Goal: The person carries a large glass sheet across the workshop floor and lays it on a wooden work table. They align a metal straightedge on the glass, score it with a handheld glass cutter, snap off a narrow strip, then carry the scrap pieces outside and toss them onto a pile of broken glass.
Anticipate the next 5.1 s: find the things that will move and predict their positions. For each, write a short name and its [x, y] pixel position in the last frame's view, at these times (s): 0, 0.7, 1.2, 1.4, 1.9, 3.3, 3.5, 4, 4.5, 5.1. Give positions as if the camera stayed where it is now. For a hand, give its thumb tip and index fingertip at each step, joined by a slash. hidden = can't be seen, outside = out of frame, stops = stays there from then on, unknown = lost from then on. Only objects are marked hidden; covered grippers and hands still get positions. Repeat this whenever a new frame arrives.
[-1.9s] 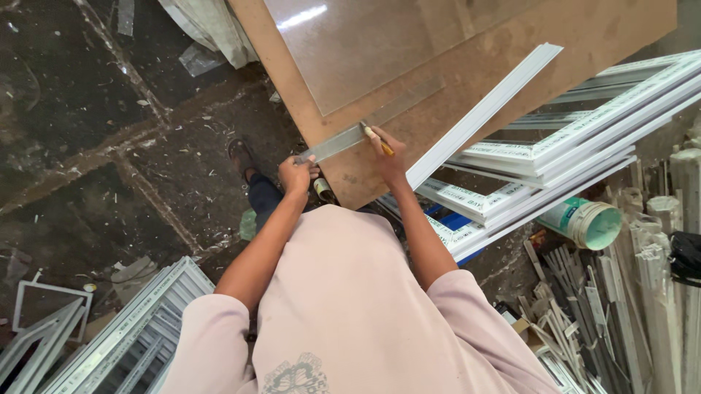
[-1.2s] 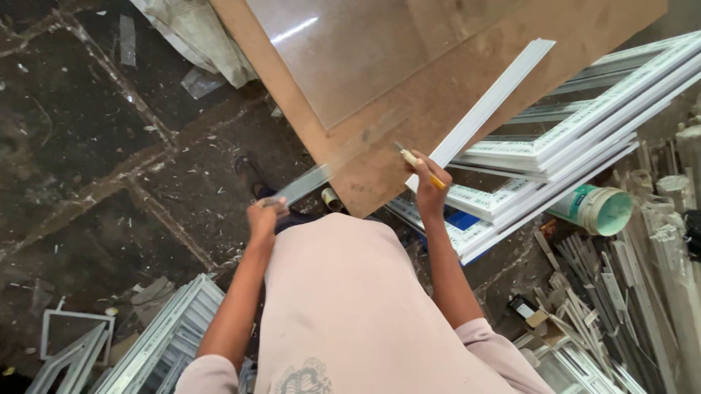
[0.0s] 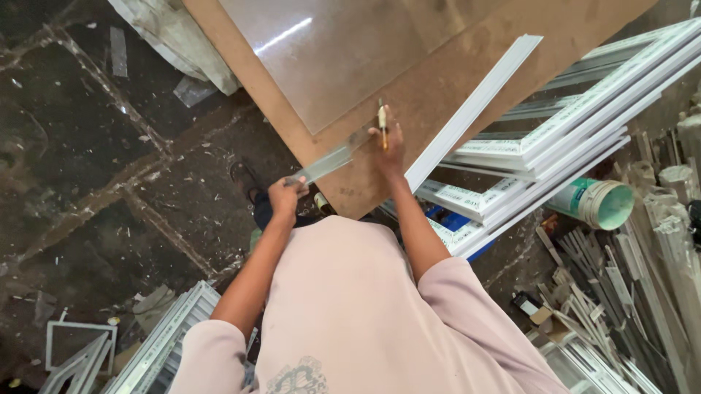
yellow-handled glass cutter: [382, 123] [386, 123] [366, 161] [353, 163] [350, 163] [354, 159] [357, 161] [348, 196] [301, 145] outside
narrow glass strip: [329, 162] [335, 157] [307, 187] [297, 190] [310, 177] [308, 170] [309, 171] [247, 164] [154, 55] outside
left hand: [307, 169]/[305, 170] [313, 165]/[309, 164] [280, 194]/[281, 191] [282, 189]/[285, 186] [294, 178]/[296, 175] [292, 170]/[292, 166] [294, 169]/[296, 162] [223, 164]/[227, 159] [130, 56]/[136, 56] outside
right hand: [369, 124]/[386, 100] [371, 122]/[402, 95] [354, 164]/[380, 134] [341, 170]/[365, 138] [338, 164]/[367, 133] [345, 152]/[366, 126] [350, 157]/[361, 137] [347, 184]/[354, 172] [295, 135]/[301, 120] outside

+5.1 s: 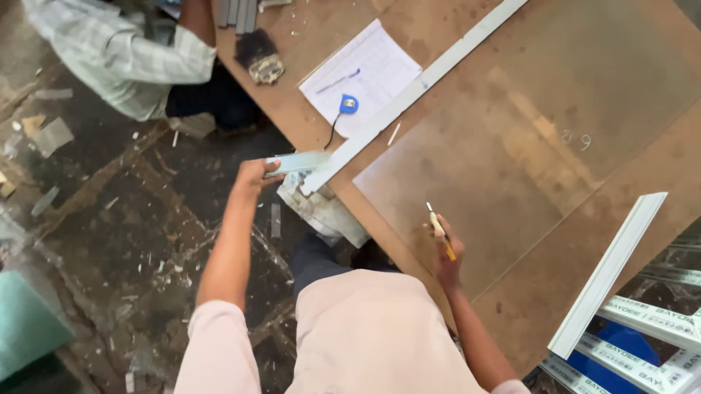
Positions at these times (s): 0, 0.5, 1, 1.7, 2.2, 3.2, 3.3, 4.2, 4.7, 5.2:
yellow-handled glass cutter: [440, 231] [415, 229] [381, 217] [368, 216] [393, 240] [509, 351] [518, 377] [492, 359] [488, 350] [484, 358]
narrow glass strip: [297, 163] [313, 126] [316, 129] [316, 129] [316, 129] [316, 129] [316, 129] hidden hidden hidden
wider glass strip: hidden [344, 42] [344, 42] [344, 42] [348, 43] [455, 263] [477, 292] [489, 304] [509, 294] [507, 296]
left hand: [286, 154]/[284, 153] [315, 108]/[313, 103] [310, 67]/[300, 50] [316, 71]/[300, 30] [327, 59]/[321, 47] [420, 300]/[403, 292] [435, 327]/[418, 319] [438, 349]/[438, 345] [462, 340]/[463, 339] [460, 339]/[460, 337]
right hand: [437, 230]/[436, 213] [416, 222]/[422, 214] [382, 214]/[389, 207] [371, 211]/[378, 205] [398, 240]/[402, 229] [517, 356]/[509, 334] [525, 380]/[515, 358] [489, 356]/[477, 343] [478, 345]/[474, 333] [477, 355]/[472, 344]

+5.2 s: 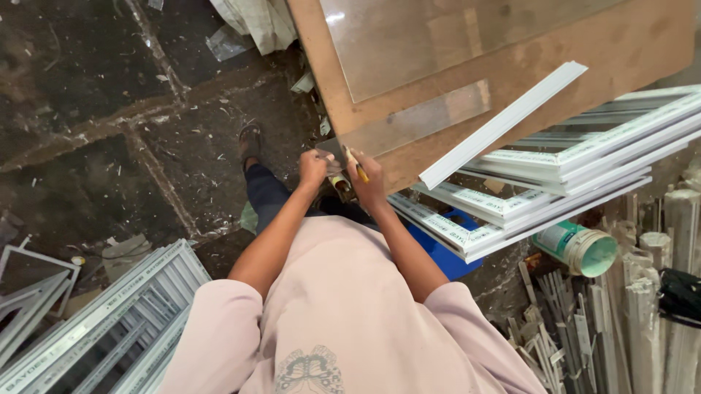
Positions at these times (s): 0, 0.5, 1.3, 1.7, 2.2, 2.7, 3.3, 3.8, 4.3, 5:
yellow-handled glass cutter: [355, 163] [384, 198] [392, 189] [384, 168] [370, 166] [390, 203] [393, 195] [388, 144] [374, 159] [372, 160]
wider glass strip: [403, 127] [396, 131] [405, 129] [408, 128] [405, 131] [387, 140] [390, 138] [394, 137] [383, 143] [387, 141]
left hand: [338, 147]/[339, 147] [327, 155]/[327, 155] [339, 154]/[340, 154] [351, 145]/[341, 154] [349, 149]/[337, 151] [321, 163]/[317, 162] [329, 158]/[326, 157] [337, 161]/[333, 160] [332, 160]/[326, 158] [345, 157]/[333, 155]
right hand: [349, 157]/[349, 146] [381, 195]/[379, 187] [390, 185]/[384, 176] [380, 160]/[380, 150] [363, 159]/[363, 145] [389, 199]/[386, 191] [391, 190]/[388, 182] [369, 144]/[388, 118] [364, 154]/[375, 136] [367, 151]/[367, 139]

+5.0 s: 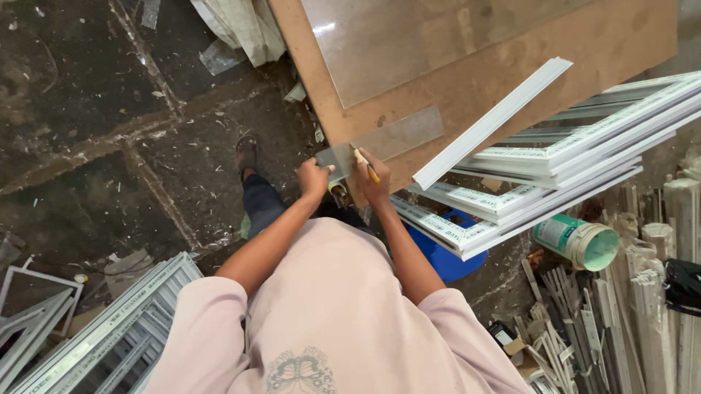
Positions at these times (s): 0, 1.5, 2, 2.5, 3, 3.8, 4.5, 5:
yellow-handled glass cutter: [365, 163] [397, 172] [368, 158] [369, 166] [395, 203] [383, 155] [375, 165] [367, 163]
wider glass strip: [379, 143] [368, 152] [372, 147] [372, 148] [347, 162] [344, 165] [345, 160] [353, 157]
left hand: [338, 162]/[327, 160] [332, 167]/[326, 161] [344, 159]/[330, 155] [344, 160]/[330, 157] [316, 177]/[304, 178] [319, 173]/[318, 168] [329, 164]/[318, 155] [337, 160]/[326, 155]
right hand: [359, 154]/[359, 142] [393, 164]/[394, 153] [360, 147]/[359, 137] [363, 154]/[364, 148] [392, 199]/[391, 190] [369, 153]/[376, 144] [364, 163]/[370, 153] [364, 155]/[365, 144]

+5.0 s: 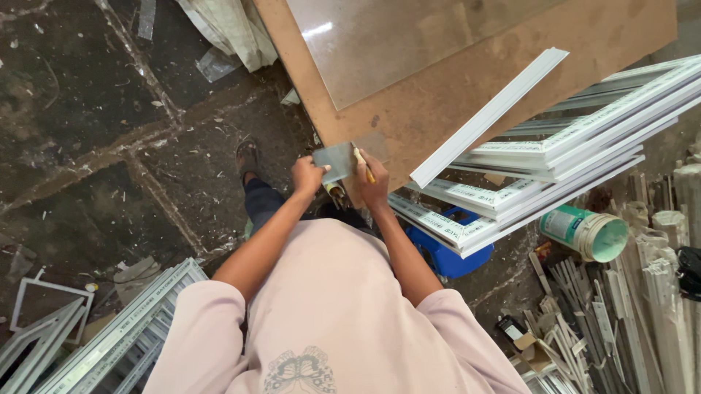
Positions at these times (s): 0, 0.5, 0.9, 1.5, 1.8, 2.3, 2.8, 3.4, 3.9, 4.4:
yellow-handled glass cutter: [363, 163] [393, 161] [365, 145] [381, 138] [339, 145] [263, 106] [223, 21] outside outside outside
wider glass strip: [349, 158] [335, 168] [312, 173] [311, 163] [302, 156] [240, 127] [184, 79] outside outside outside
left hand: [333, 162]/[322, 157] [329, 170]/[328, 160] [315, 173]/[315, 165] [311, 161]/[315, 151] [299, 161]/[300, 151] [237, 134]/[245, 120] [175, 88]/[183, 80] outside outside outside
right hand: [359, 156]/[360, 144] [382, 160]/[387, 152] [358, 152]/[358, 138] [367, 141]/[371, 135] [328, 149]/[331, 144] [245, 118]/[248, 102] [200, 35]/[206, 14] outside outside outside

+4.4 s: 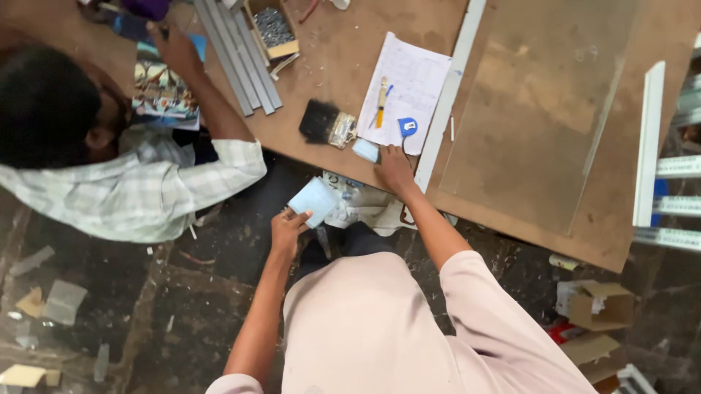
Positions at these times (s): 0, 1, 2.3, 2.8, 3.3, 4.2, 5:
narrow glass strip: [377, 155] [348, 172] [304, 244] [285, 262] [210, 314] outside outside
wider glass strip: [314, 201] [344, 184] [300, 241] [279, 264] [206, 319] outside outside
left hand: [313, 205]/[311, 197] [350, 181]/[350, 173] [303, 259]/[299, 253] [286, 281]/[283, 276] [218, 333]/[214, 325] outside outside
right hand: [370, 162]/[377, 138] [340, 185]/[352, 163] [311, 72]/[321, 72] [332, 17]/[339, 23] [158, 244]/[157, 243] outside outside

